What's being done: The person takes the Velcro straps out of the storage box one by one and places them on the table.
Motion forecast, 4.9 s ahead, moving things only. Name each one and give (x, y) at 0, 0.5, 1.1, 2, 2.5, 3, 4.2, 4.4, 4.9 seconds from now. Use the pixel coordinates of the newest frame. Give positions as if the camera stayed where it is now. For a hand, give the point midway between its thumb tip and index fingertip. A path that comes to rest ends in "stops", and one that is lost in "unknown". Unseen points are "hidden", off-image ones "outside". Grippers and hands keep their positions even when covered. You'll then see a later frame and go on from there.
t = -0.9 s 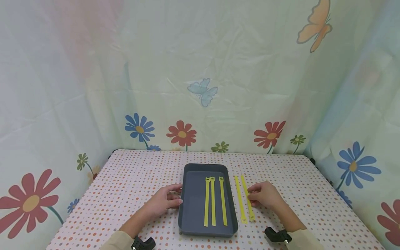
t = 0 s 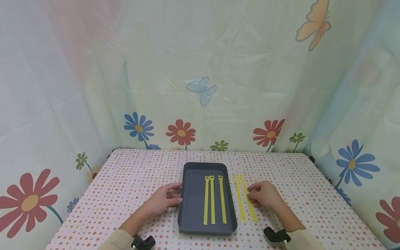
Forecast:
right hand: (257, 194) (257, 195) (257, 193) (241, 181) (232, 180) (225, 180) (215, 186) (215, 188) (214, 193)

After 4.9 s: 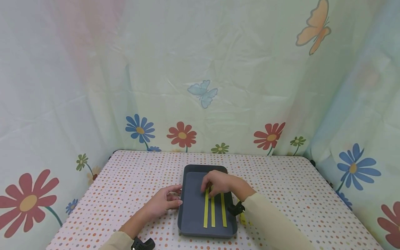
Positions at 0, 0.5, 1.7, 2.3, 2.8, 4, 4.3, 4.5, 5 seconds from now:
yellow Velcro strap: (206, 203) (206, 202) (201, 201) (200, 199) (198, 199) (202, 198) (205, 198) (205, 198) (207, 201)

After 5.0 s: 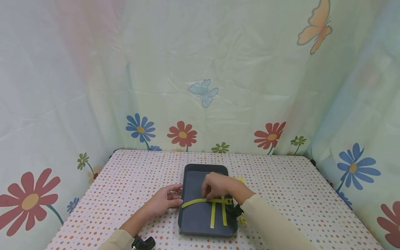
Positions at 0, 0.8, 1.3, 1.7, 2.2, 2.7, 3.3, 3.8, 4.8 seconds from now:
yellow Velcro strap: (207, 200) (208, 200) (209, 199) (208, 197) (207, 195) (207, 194) (208, 193) (209, 191) (223, 193)
right hand: (214, 200) (216, 200) (217, 199) (216, 197) (215, 194) (214, 192) (216, 189) (217, 186) (230, 184)

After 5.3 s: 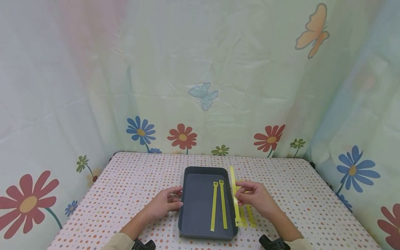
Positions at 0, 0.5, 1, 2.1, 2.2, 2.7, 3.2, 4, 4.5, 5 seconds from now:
yellow Velcro strap: (235, 196) (245, 198) (253, 199) (256, 202) stops
right hand: (243, 189) (254, 192) (261, 193) (263, 197) (263, 197) (264, 198) (263, 198) (264, 199) (262, 193) (250, 189)

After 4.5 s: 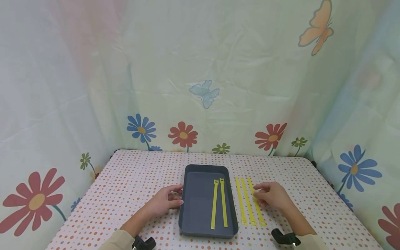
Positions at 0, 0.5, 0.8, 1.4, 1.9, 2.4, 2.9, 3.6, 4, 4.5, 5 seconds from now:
right hand: (263, 192) (251, 187) (242, 185) (230, 184) (225, 185) (222, 191) (223, 196) (223, 199) (222, 199) (221, 200) (217, 198)

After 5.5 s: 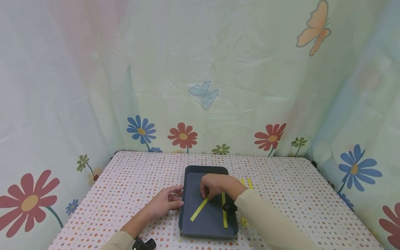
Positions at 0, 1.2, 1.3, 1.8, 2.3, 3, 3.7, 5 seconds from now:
yellow Velcro strap: (206, 201) (204, 199) (203, 199) (201, 197) (200, 193) (200, 191) (201, 191) (210, 188)
right hand: (215, 199) (213, 199) (212, 199) (209, 198) (208, 194) (208, 191) (209, 188) (218, 182)

